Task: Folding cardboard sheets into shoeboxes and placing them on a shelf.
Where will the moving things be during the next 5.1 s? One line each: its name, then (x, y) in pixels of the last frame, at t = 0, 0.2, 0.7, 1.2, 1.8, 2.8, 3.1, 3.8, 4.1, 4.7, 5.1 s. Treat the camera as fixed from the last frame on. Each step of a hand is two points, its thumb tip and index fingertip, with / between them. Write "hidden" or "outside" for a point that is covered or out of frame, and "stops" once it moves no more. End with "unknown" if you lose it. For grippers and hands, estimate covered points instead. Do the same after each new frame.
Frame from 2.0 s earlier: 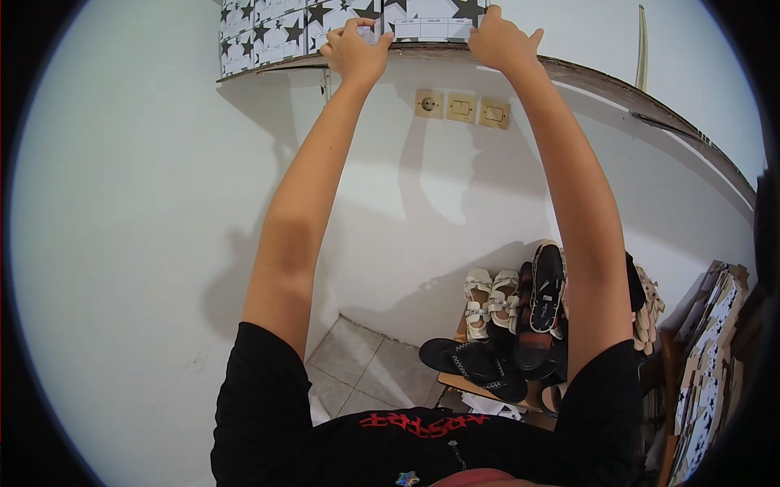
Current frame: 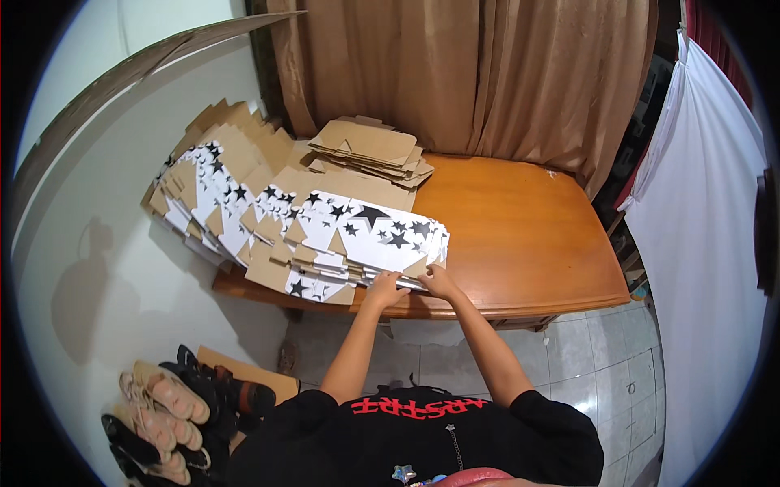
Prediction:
star-patterned foldable cardboard shoebox blank: (369, 234) (364, 234) (379, 211) (452, 134) (505, 208) (512, 210) (508, 211) (502, 228) (501, 231) (509, 221) (502, 225)
left hand: (412, 298)/(402, 281) (411, 301)/(400, 271) (379, 252)/(389, 224) (456, 167)/(443, 161) (486, 211)/(480, 212) (466, 217)/(463, 220) (456, 220)/(452, 222) (444, 247)/(446, 251) (439, 244)/(442, 249) (462, 216)/(456, 214) (435, 234)/(429, 233)
right hand: (416, 282)/(424, 272) (409, 274)/(425, 273) (440, 230)/(441, 228) (501, 216)/(502, 201) (526, 246)/(526, 246) (538, 206)/(547, 185) (552, 221)/(564, 206) (551, 229)/(553, 229) (550, 231)/(552, 231) (549, 229)/(553, 231) (538, 233)/(551, 223)

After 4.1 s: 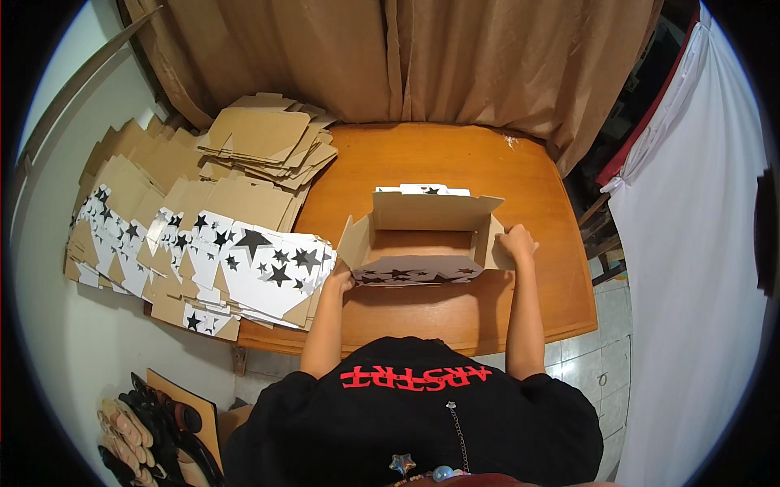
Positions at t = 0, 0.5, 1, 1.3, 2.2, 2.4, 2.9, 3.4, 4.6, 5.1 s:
left hand: (348, 249)/(358, 250) (348, 238)/(351, 225) (333, 246)/(329, 242) (366, 246)/(349, 228) (404, 294)/(393, 244) unknown
right hand: (496, 238)/(502, 237) (495, 236)/(502, 237) (478, 241)/(500, 225) (482, 243)/(496, 219) (475, 256)/(478, 232) (504, 243)/(514, 241) (461, 234)/(474, 217) (446, 252)/(465, 222) (443, 246)/(471, 221) (476, 219)/(466, 218)

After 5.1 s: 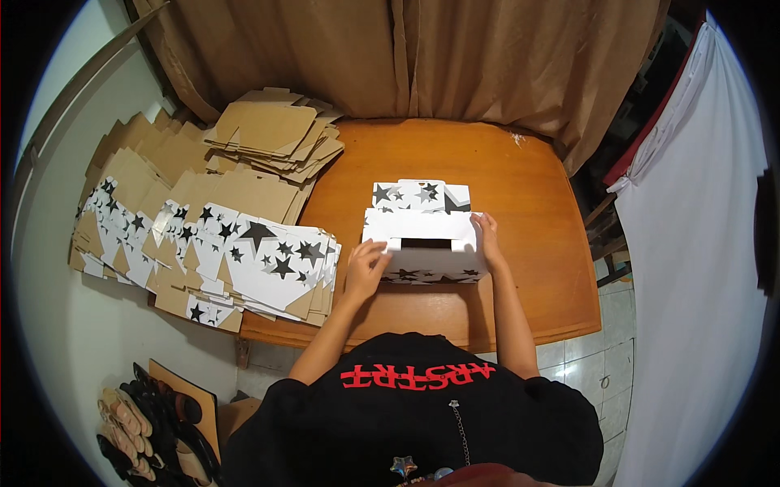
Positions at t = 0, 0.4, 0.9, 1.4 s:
left hand: (390, 261)/(387, 257) (392, 247)/(379, 229) (392, 251)/(379, 231) (384, 285)/(358, 250)
right hand: (480, 215)/(471, 214) (452, 236)/(469, 220) (451, 244)/(465, 218) (400, 262)/(401, 217)

